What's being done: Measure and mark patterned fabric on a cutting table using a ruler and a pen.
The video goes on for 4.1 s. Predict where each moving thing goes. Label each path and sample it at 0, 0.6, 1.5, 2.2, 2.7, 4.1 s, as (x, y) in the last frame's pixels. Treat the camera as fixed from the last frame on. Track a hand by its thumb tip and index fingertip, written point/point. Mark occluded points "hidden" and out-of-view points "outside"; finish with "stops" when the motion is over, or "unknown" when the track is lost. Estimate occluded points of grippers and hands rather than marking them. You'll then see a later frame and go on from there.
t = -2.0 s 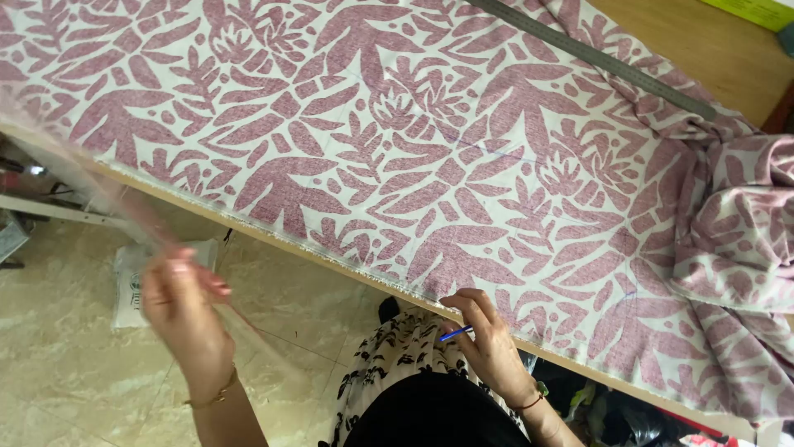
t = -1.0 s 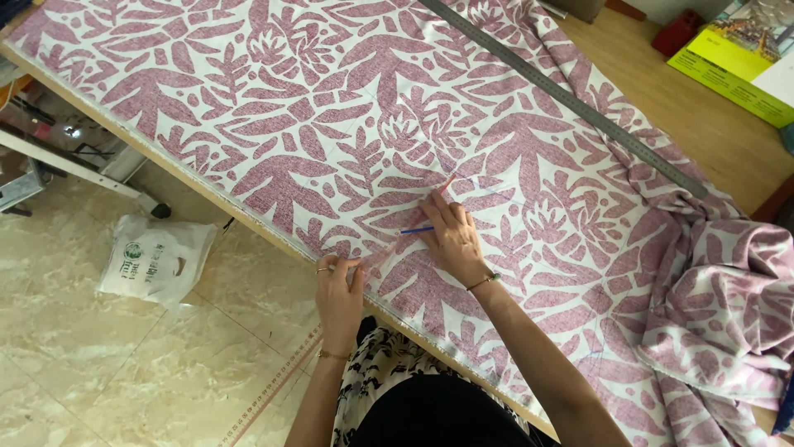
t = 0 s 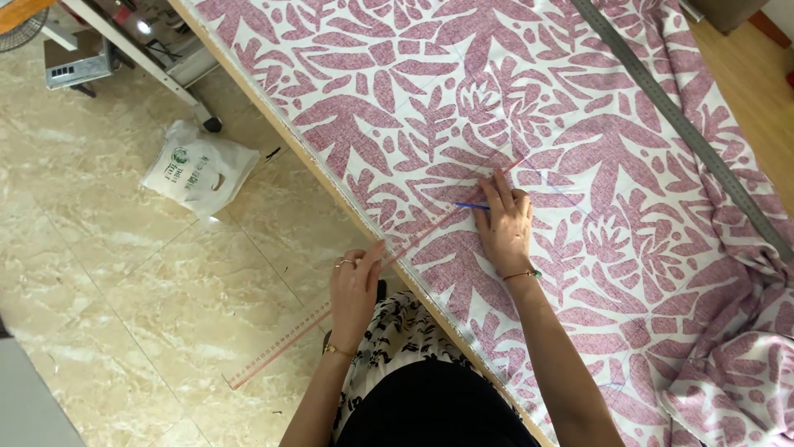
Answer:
clear plastic ruler with red markings: (373, 268) (378, 267) (378, 274) (371, 331) (366, 336) (367, 336)
thin blue pen: (478, 207) (480, 204) (498, 210) (559, 280) (502, 271) (547, 243)
left hand: (376, 263)/(379, 244) (390, 262)/(391, 245) (392, 266)/(396, 242) (386, 334)/(388, 306) (392, 333)/(393, 302) (411, 313)/(421, 286)
right hand: (476, 209)/(482, 179) (476, 207)/(484, 178) (489, 204)/(492, 185) (571, 271)/(530, 266) (483, 266)/(482, 260) (537, 234)/(526, 235)

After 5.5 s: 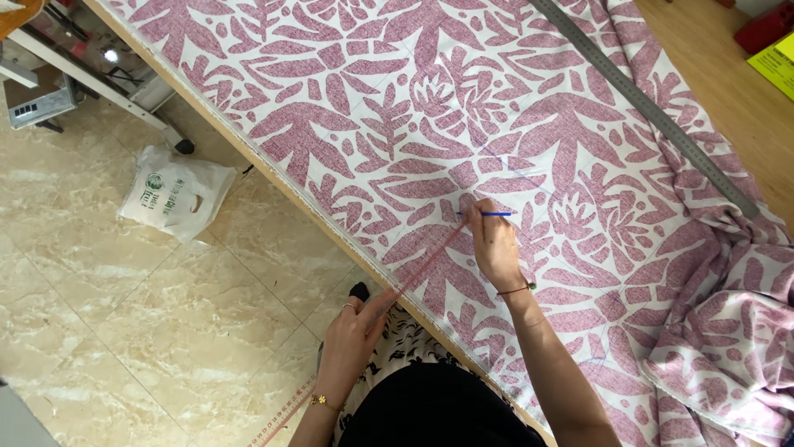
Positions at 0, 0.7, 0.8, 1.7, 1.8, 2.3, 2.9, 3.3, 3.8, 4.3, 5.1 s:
clear plastic ruler with red markings: (350, 334) (310, 298) (302, 291) (210, 231) (209, 228) (210, 221) (211, 223) (212, 218) (216, 219) (219, 212) (156, 24)
thin blue pen: (488, 214) (502, 274) (494, 265) (374, 164) (366, 159) (354, 139) (355, 122) (376, 95) (377, 100) (370, 99) (355, 209)
left hand: (384, 316)/(389, 289) (328, 277)/(327, 253) (322, 267)/(321, 246) (269, 189)/(273, 167) (270, 190)/(275, 167) (269, 184)/(273, 164) (267, 186)/(270, 166) (268, 185)/(270, 166) (270, 186)/(273, 170) (270, 184)/(272, 168) outside
right hand: (478, 209)/(472, 214) (494, 269)/(484, 261) (488, 261)/(477, 252) (365, 162)/(361, 162) (358, 157)/(353, 157) (346, 138)/(343, 136) (348, 121)/(343, 122) (376, 86)/(366, 94) (374, 89)/(369, 101) (366, 90)/(364, 101) (317, 214)/(337, 173)

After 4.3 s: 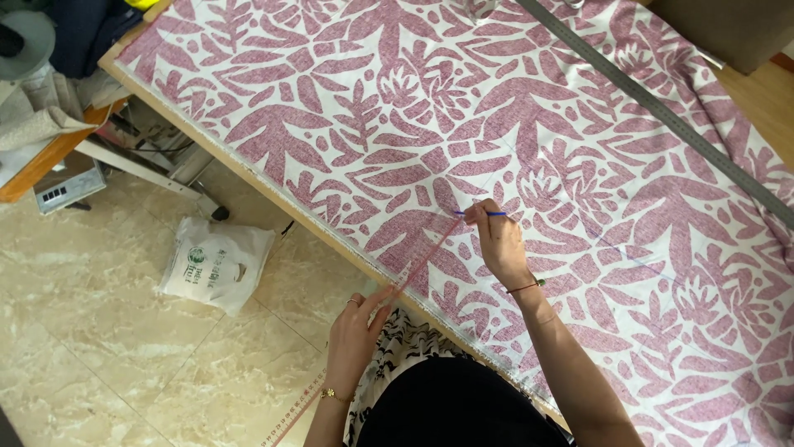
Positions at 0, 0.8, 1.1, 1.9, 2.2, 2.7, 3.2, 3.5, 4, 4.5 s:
clear plastic ruler with red markings: (341, 344) (341, 214) (450, 249) (525, 281) (528, 281) (527, 277) (526, 276) (528, 276) (515, 273) (524, 271)
thin blue pen: (481, 214) (509, 355) (578, 346) (632, 355) (635, 356) (639, 362) (638, 356) (638, 357) (673, 385) (523, 231)
left hand: (388, 308)/(387, 289) (252, 147)/(285, 164) (413, 217)/(414, 220) (467, 249)/(441, 219) (466, 246)/(440, 218) (465, 246)/(442, 219) (465, 244)/(441, 217) (465, 244)/(442, 216) (498, 262)/(442, 214) (504, 254)/(459, 223)
right hand: (480, 207)/(472, 213) (465, 358)/(488, 319) (535, 344)/(553, 318) (587, 352)/(604, 326) (590, 350)/(607, 327) (591, 349)/(612, 331) (591, 347)/(611, 329) (592, 346)/(611, 329) (672, 365)/(663, 346) (523, 232)/(509, 223)

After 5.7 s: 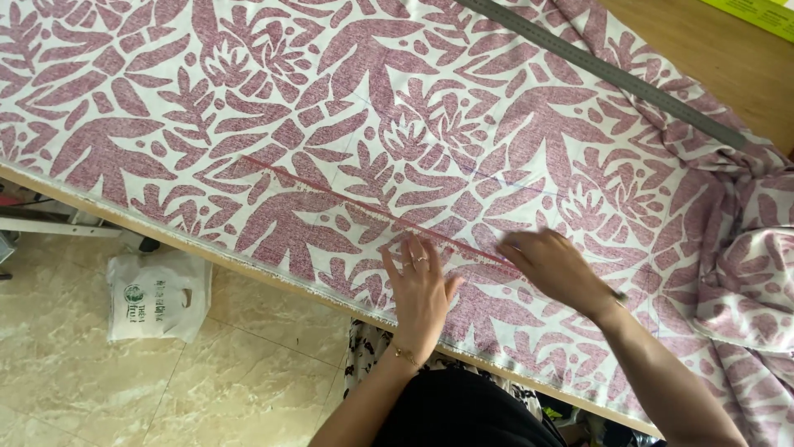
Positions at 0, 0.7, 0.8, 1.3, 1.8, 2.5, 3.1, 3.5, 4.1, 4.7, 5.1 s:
clear plastic ruler with red markings: (416, 233) (420, 236) (420, 235) (422, 240) (425, 239) (426, 240) (421, 244) (436, 256) (462, 349) (479, 320) (485, 319)
thin blue pen: hidden (394, 211) (447, 231) (560, 271) (495, 238) (456, 230) (607, 311) (526, 333) (461, 397) (501, 400) (553, 318)
left hand: (458, 267)/(423, 240) (475, 305)/(462, 251) (474, 306)/(461, 252) (505, 319)/(492, 275) (508, 326)/(508, 278) (504, 325)/(507, 281) (491, 318)/(496, 275) (436, 270)/(429, 243) (478, 327)/(503, 286) (478, 324)/(512, 265) (478, 324)/(513, 268)
right hand: (500, 250)/(499, 255) (404, 214)/(397, 211) (467, 242)/(457, 235) (552, 268)/(546, 271) (490, 240)/(497, 247) (455, 243)/(457, 242) (604, 304)/(591, 301) (493, 324)/(500, 308) (461, 379)/(462, 382) (508, 386)/(511, 373) (577, 334)/(550, 310)

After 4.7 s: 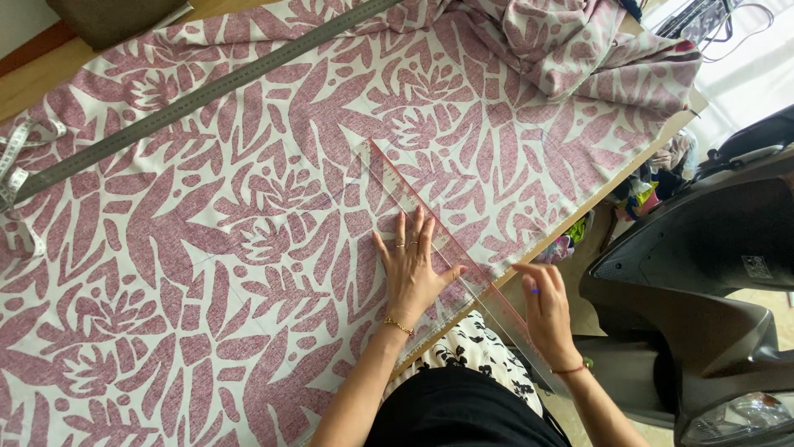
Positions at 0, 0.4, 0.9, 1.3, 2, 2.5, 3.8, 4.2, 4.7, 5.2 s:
clear plastic ruler with red markings: (462, 267) (463, 262) (459, 263) (457, 261) (458, 259) (457, 259) (457, 263) (461, 266) (462, 264) (439, 234)
thin blue pen: (533, 289) (488, 208) (489, 204) (468, 206) (461, 203) (454, 197) (522, 214) (525, 222) (539, 304) (485, 243)
left hand: (464, 268)/(428, 214) (465, 269)/(431, 215) (465, 267)/(428, 213) (466, 264)/(427, 214) (468, 264)/(428, 215) (466, 267)/(430, 214) (464, 267)/(420, 221) (465, 268)/(422, 222) (464, 268)/(420, 221) (438, 275)/(395, 247)
right hand: (525, 277)/(517, 267) (509, 196)/(480, 206) (497, 195)/(484, 201) (457, 203)/(461, 205) (450, 201)/(454, 202) (438, 199)/(446, 199) (515, 211)/(509, 210) (520, 216)/(517, 216) (499, 311)/(510, 285) (473, 253)/(463, 223)

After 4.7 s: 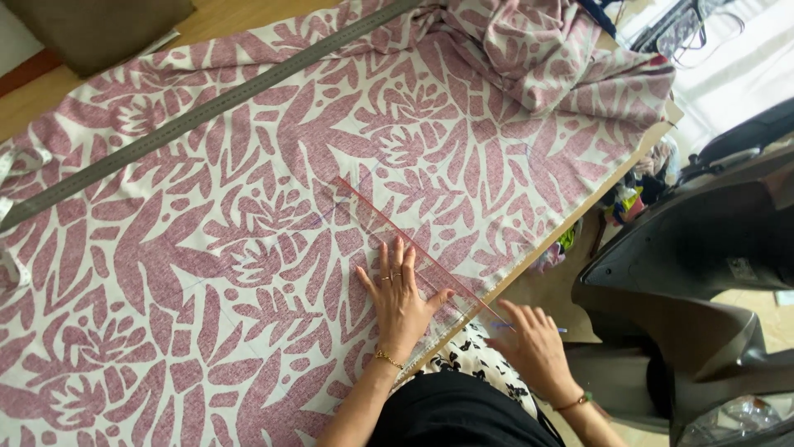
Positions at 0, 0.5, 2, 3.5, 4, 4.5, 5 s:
clear plastic ruler with red markings: (453, 287) (431, 252) (370, 224) stops
thin blue pen: (530, 327) (473, 266) outside hidden hidden hidden hidden
left hand: (454, 291)/(408, 245) (428, 300)/(384, 273) outside outside outside (408, 380)/(374, 362) (451, 397)/(442, 379)
right hand: (491, 334)/(501, 308) (463, 277)/(451, 247) outside outside outside (485, 271)/(488, 251) (518, 256)/(513, 249)

